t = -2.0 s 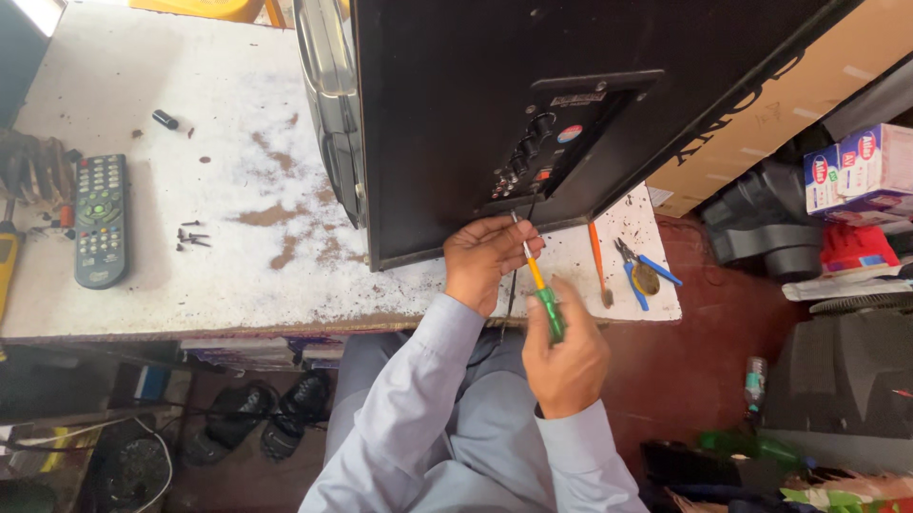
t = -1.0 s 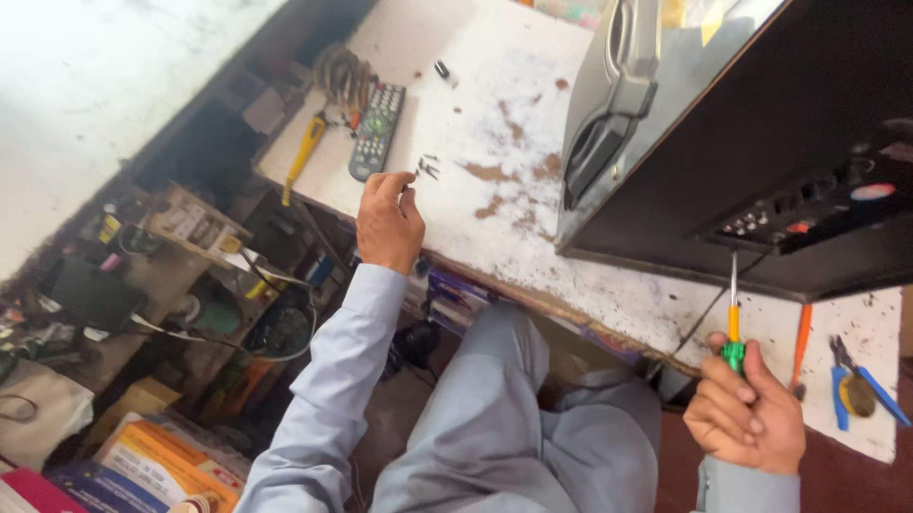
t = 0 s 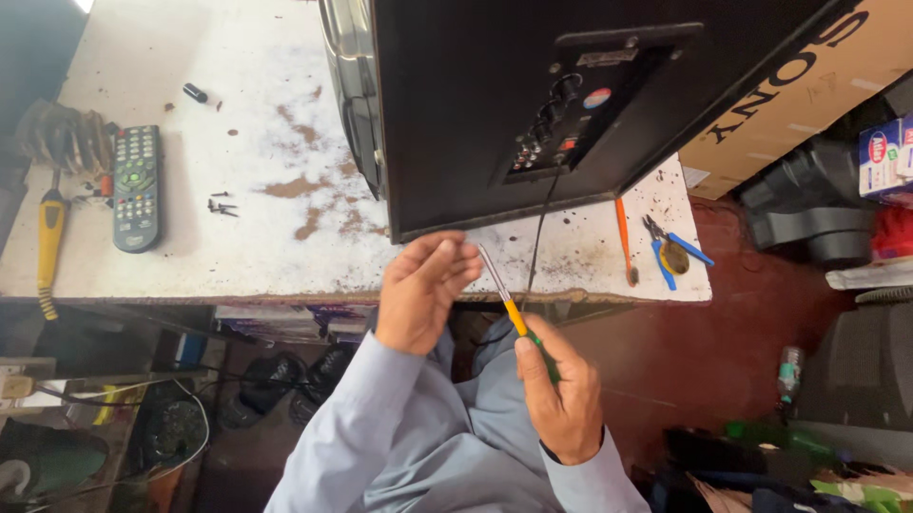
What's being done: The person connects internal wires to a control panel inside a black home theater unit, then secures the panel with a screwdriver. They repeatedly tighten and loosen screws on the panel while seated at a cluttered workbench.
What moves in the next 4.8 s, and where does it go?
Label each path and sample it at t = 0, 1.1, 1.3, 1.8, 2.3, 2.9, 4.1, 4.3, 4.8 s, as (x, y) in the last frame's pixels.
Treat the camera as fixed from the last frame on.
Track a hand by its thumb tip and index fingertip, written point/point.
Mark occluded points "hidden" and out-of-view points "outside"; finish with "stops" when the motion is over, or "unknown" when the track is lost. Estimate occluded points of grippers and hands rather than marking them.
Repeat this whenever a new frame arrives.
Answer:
green and yellow screwdriver: (519, 325) (532, 288) (528, 269) (524, 265) (520, 268) (524, 268) (524, 257) (517, 259) (517, 263)
small black screw: hidden (502, 209) (503, 189) (497, 184) (494, 189) (493, 186) (491, 179) (491, 180) hidden
left hand: (443, 245)/(456, 236) (493, 211)/(512, 213) (498, 202)/(517, 202) (496, 200)/(514, 200) (499, 205)/(510, 202) (510, 214)/(517, 217) (500, 204)/(507, 205) stops
right hand: (525, 343)/(523, 318) (526, 309)/(539, 277) (520, 285)/(534, 256) (515, 282)/(528, 253) (527, 277)/(535, 268) (524, 300)/(540, 286) (529, 271)/(495, 283) (527, 284)/(521, 270) (541, 277)/(533, 269)

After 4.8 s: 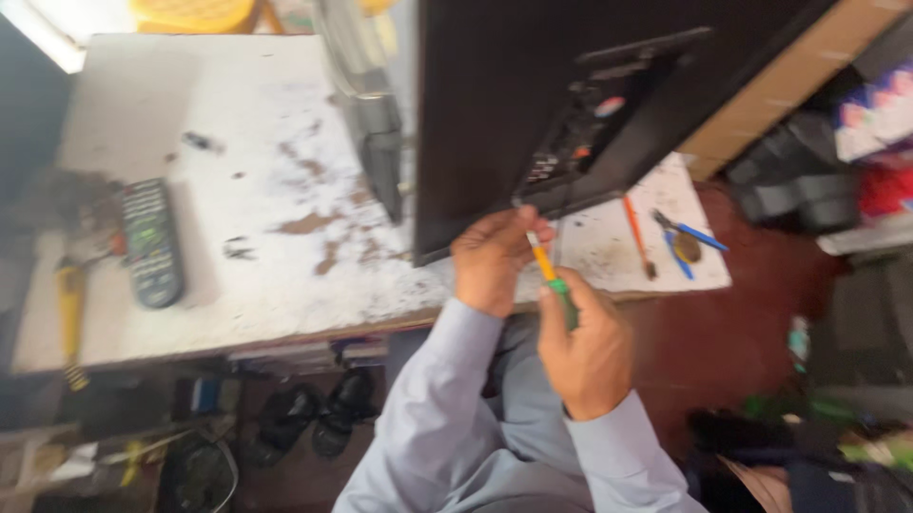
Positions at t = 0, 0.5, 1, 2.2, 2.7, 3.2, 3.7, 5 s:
green and yellow screwdriver: (549, 272) (533, 292) (569, 323) (677, 323) (709, 241) (698, 233) (682, 228) (663, 224)
small black screw: hidden hidden hidden hidden (647, 155) (635, 151) (632, 149) (624, 146)
left hand: (525, 214)/(532, 214) (282, 287)/(285, 282) (222, 231)/(219, 232) (627, 252)/(629, 251) (634, 172)/(644, 169) (622, 165)/(632, 161) (629, 172)/(632, 172) (626, 176)/(630, 177)
right hand: (578, 283)/(564, 276) (554, 284)/(522, 310) (594, 317)/(553, 336) (691, 344)/(681, 318) (709, 264)/(721, 235) (698, 255)/(705, 227) (699, 252)/(702, 241) (681, 246)/(658, 262)

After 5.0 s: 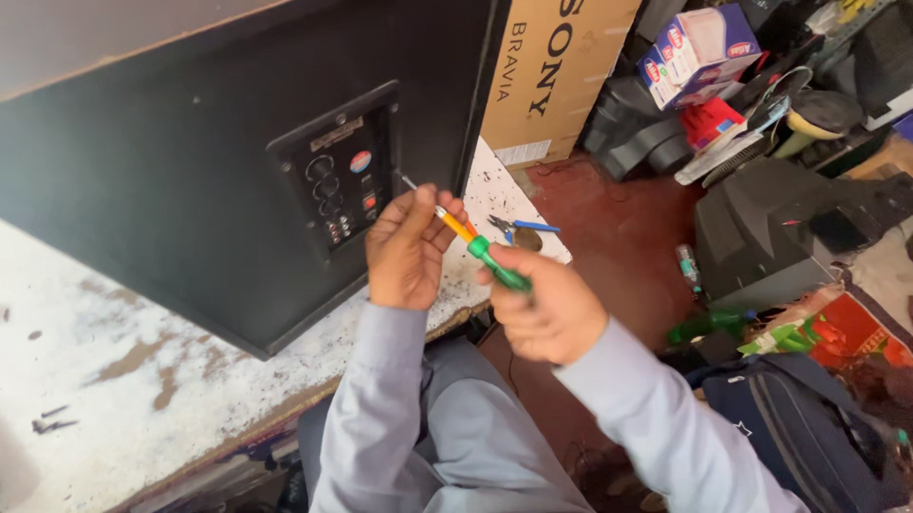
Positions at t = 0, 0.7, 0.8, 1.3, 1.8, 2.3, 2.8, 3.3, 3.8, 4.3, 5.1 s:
black home theater speaker unit: (285, 150) (285, 150) (285, 150) (285, 150) (285, 150) (285, 150) (285, 150) (285, 150) (285, 150) (285, 150) (241, 138)
left hand: (424, 195)/(431, 194) (428, 186)/(433, 187) (427, 186)/(432, 187) (422, 182)/(428, 179) (421, 187)/(429, 184) (418, 185)/(428, 183) (419, 181)/(426, 179) (415, 175)/(419, 175) (417, 178)/(423, 177) (411, 188)/(412, 178) (335, 18)/outside
right hand: (488, 255)/(479, 273) (488, 251)/(490, 254) (489, 247)/(493, 248) (487, 237)/(497, 233) (483, 233)/(466, 263) (477, 231)/(454, 269) (485, 224)/(483, 234) (480, 223)/(476, 240) (474, 249)/(463, 261) (463, 246)/(474, 218) (491, 234)/(466, 259)

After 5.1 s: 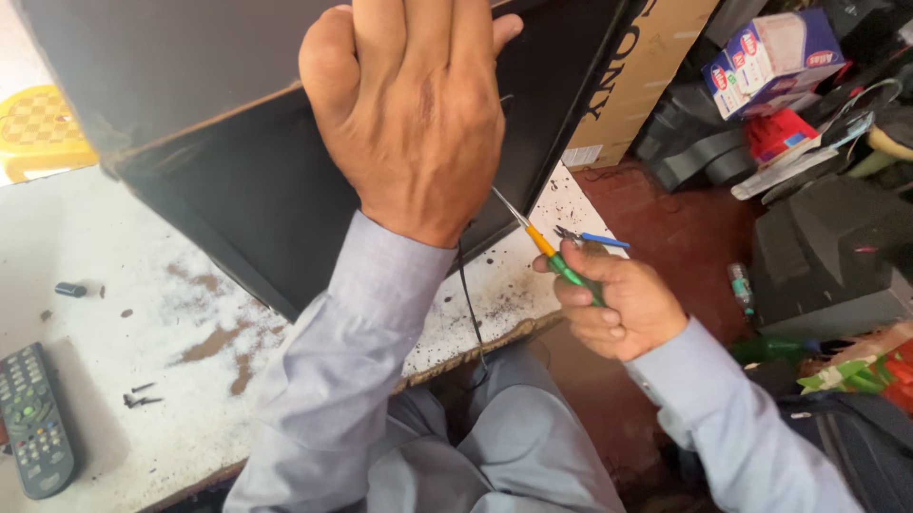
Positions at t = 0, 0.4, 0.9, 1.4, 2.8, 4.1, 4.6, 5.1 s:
green and yellow screwdriver: (548, 249) (544, 261) (549, 314) (538, 365) (510, 357) (483, 320) (475, 327) (478, 315)
black home theater speaker unit: (342, 135) (367, 160) stops
small black screw: hidden hidden hidden hidden (431, 269) (404, 238) (395, 248) (394, 242)
left hand: (494, 32)/outside (408, 265)/(405, 243) (78, 426)/(75, 417) (153, 375)/(162, 367) (424, 274)/(427, 261) (430, 270)/(444, 246) (432, 267)/(438, 253) (428, 263)/(435, 253)
right hand: (574, 245)/(545, 268) (561, 274)/(539, 281) (561, 322)/(540, 323) (551, 381)/(531, 364) (513, 379)/(511, 341) (500, 329)/(482, 327) (493, 355)/(498, 343) (493, 341)/(496, 347)

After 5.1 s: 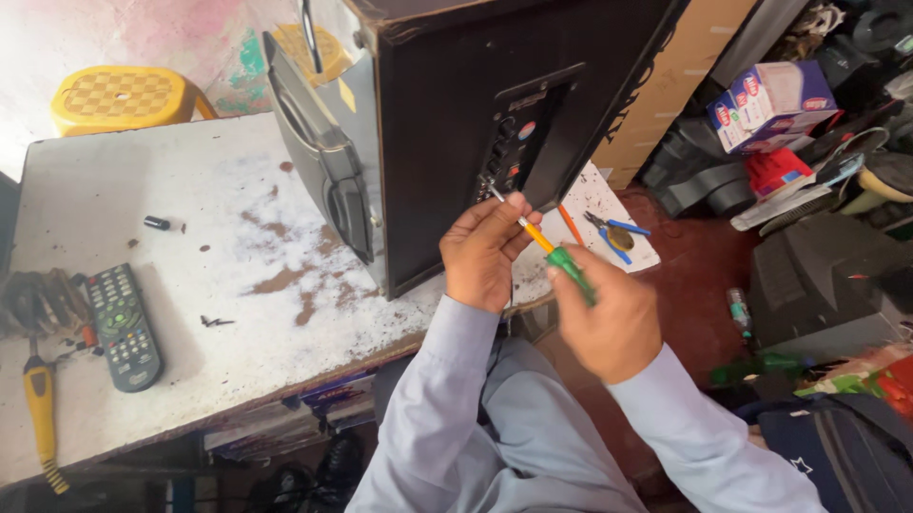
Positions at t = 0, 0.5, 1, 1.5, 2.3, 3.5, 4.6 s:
green and yellow screwdriver: (548, 247) (549, 252) (548, 247) (542, 256) (553, 247) (625, 111) (572, 218)
small black screw: (486, 182) (490, 185) (488, 184) (488, 187) (495, 181) hidden (516, 160)
left hand: (509, 204)/(512, 201) (506, 204)/(508, 199) (511, 205)/(519, 202) (509, 202)/(511, 203) (505, 195)/(511, 196) (386, 173)/(343, 117) (520, 185)/(521, 174)
right hand: (561, 265)/(559, 276) (562, 246)/(548, 250) (566, 270)/(552, 304) (562, 267)/(540, 284) (569, 247)/(540, 269) (605, 118)/(605, 121) (585, 238)/(582, 213)

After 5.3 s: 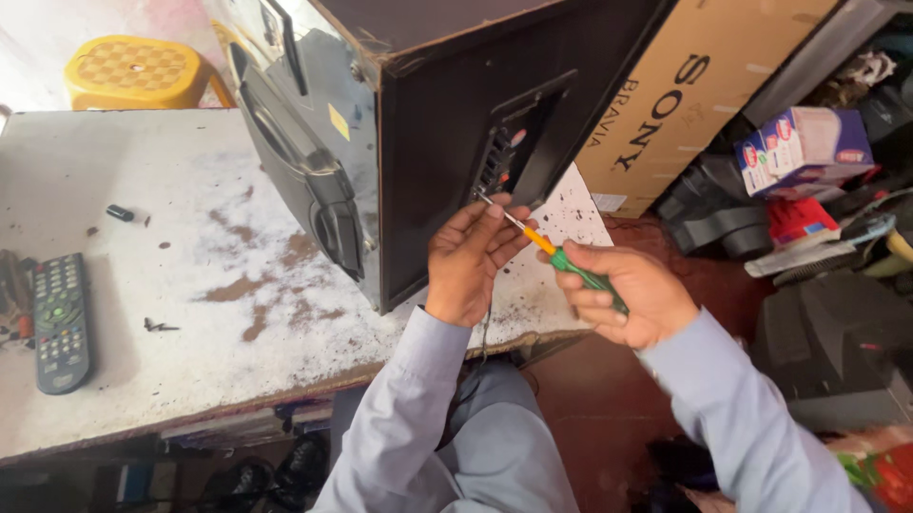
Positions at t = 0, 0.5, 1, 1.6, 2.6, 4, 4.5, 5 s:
green and yellow screwdriver: (549, 248) (531, 265) (531, 266) (532, 264) (529, 265) (529, 264) (531, 260) (535, 254)
left hand: (491, 214)/(504, 204) (481, 216)/(488, 212) (494, 222)/(502, 213) (495, 218)/(497, 212) (495, 214)/(497, 211) (493, 206)/(501, 208) (488, 218)/(497, 220) (362, 129)/(276, 31)
right hand: (548, 269)/(532, 260) (531, 270)/(522, 269) (542, 257)/(517, 292) (537, 262)/(524, 285) (541, 262)/(522, 293) (536, 268)/(529, 285) (539, 265)/(513, 289) (542, 284)/(561, 252)

